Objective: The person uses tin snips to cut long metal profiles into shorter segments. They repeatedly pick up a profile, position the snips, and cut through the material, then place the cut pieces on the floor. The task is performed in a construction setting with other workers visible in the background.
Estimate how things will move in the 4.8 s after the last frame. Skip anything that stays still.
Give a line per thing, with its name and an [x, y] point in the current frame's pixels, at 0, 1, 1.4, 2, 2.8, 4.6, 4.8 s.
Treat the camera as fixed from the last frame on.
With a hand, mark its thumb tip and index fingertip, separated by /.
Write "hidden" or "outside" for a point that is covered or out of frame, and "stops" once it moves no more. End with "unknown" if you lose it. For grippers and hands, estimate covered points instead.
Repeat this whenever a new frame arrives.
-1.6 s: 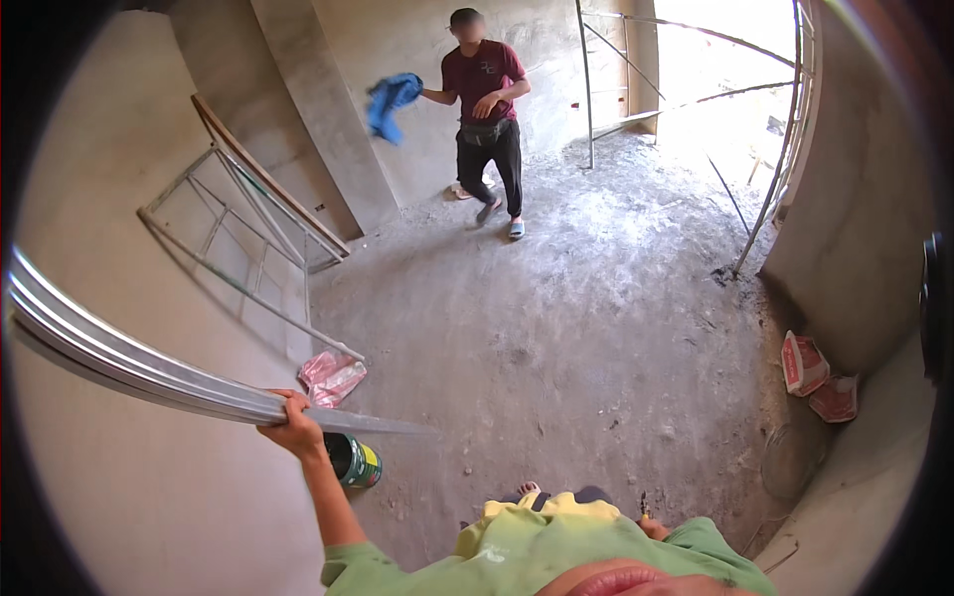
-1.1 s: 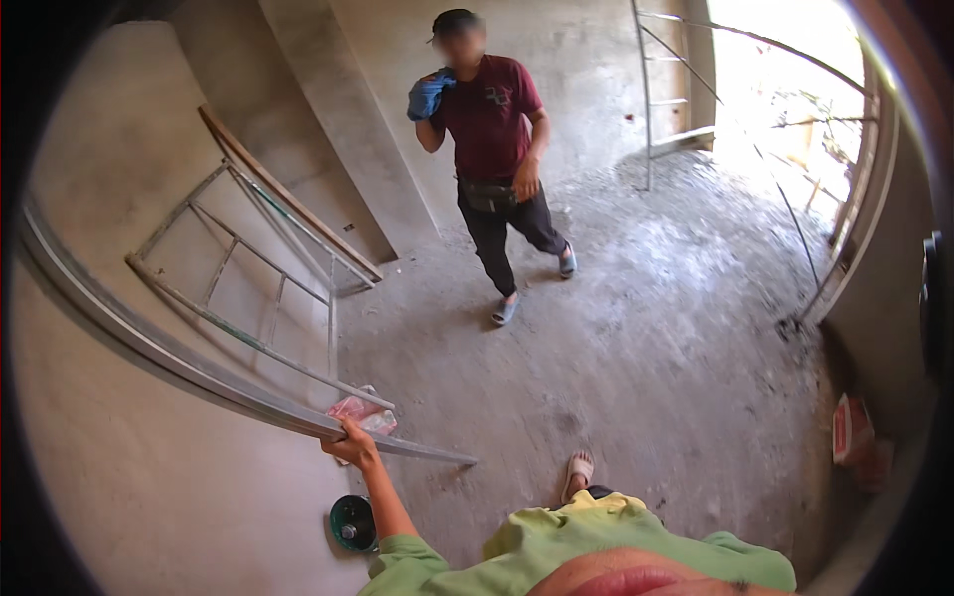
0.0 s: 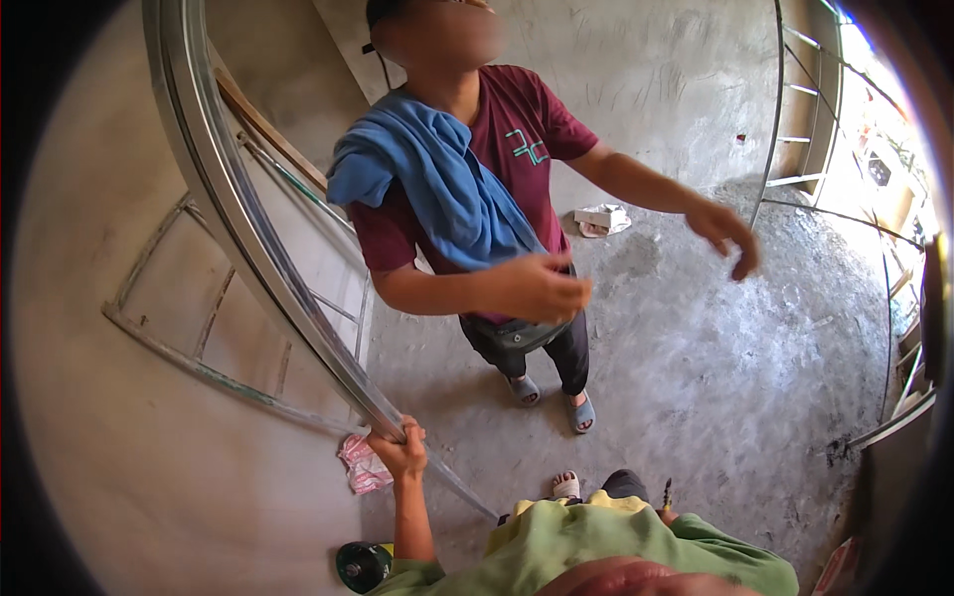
bundle of long silver metal profiles: [320, 343] [516, 229] [586, 174] [605, 138] [553, 96] [513, 114] [513, 114]
yellow-handled tin snips: [668, 499] [731, 473] [753, 429] [771, 346] [726, 207] [594, 171] [597, 191]
left hand: [408, 424]/[406, 421] [600, 261]/[597, 264] [648, 201]/[646, 204] [637, 141]/[631, 140] [575, 98]/[569, 98] unknown
right hand: [657, 518]/[656, 510] [720, 475]/[717, 478] [738, 440]/[737, 437] [765, 352]/[767, 360] [724, 212]/[726, 215] [597, 173]/[599, 178] [607, 192]/[608, 196]

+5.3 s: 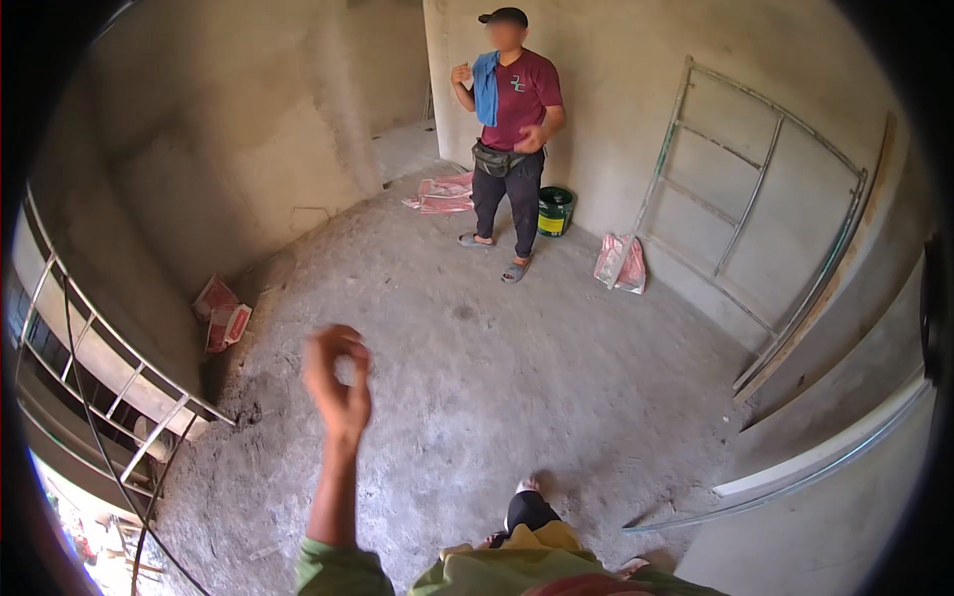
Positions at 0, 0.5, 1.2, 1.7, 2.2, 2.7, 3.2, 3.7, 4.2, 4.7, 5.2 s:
yellow-handled tin snips: [615, 462] [563, 386] [493, 166] [553, 169] [564, 201] [575, 203] [578, 184] [601, 132] [609, 133] stops
left hand: [355, 380]/[342, 361] [453, 417]/[444, 407] [505, 177]/[490, 154] [549, 163]/[554, 165] [571, 202]/[566, 202] [575, 203]/[575, 205] [580, 186]/[571, 187] [597, 136]/[593, 139] [605, 136]/[609, 140] [609, 134]/[619, 136] [611, 136]/[621, 138]
right hand: [610, 538]/[611, 546] [558, 403]/[560, 412] [498, 193]/[505, 184] [559, 190]/[568, 177] [566, 219]/[572, 207] [589, 206]/[589, 213] [584, 185]/[586, 194] [606, 140]/[608, 146] [615, 137]/[616, 144] stops

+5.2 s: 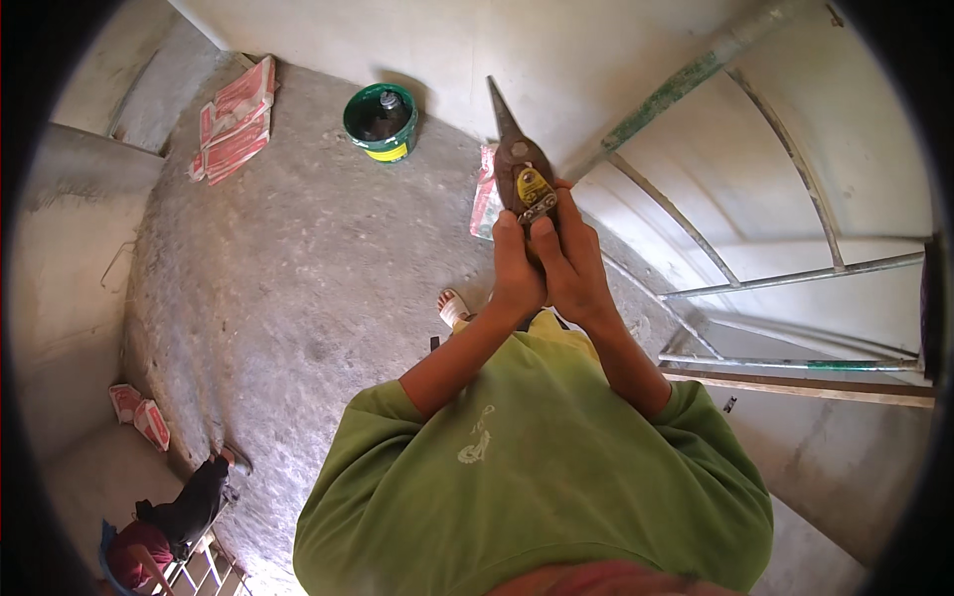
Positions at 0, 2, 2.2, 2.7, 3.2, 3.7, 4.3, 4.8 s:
yellow-handled tin snips: [529, 191] hidden hidden hidden [836, 48] hidden hidden hidden

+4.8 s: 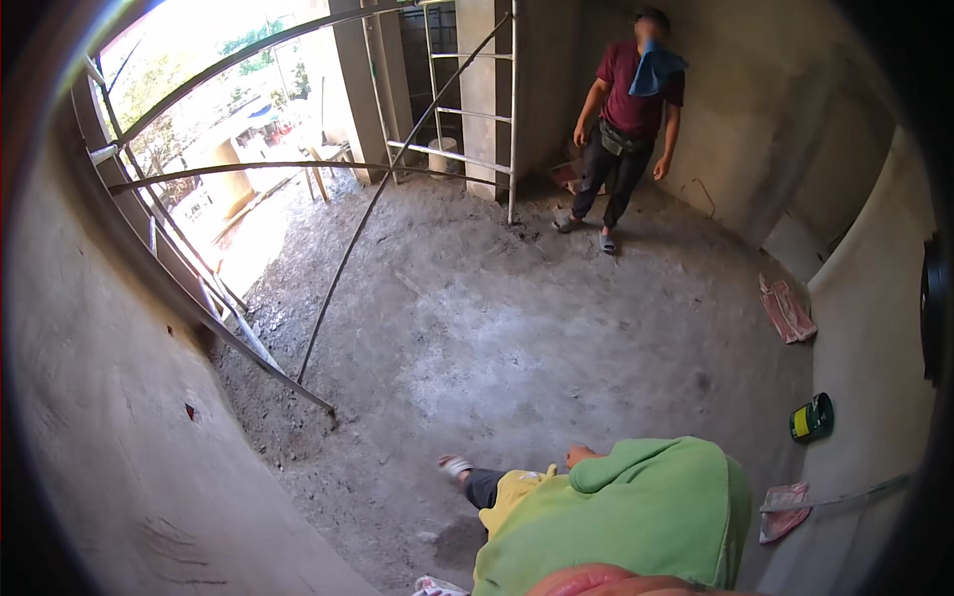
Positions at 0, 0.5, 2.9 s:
left hand: [424, 574]/[422, 568] [345, 540]/[343, 533] [222, 316]/[230, 313]
right hand: [566, 463]/[564, 462] [373, 410]/[375, 410] [229, 373]/[230, 375]

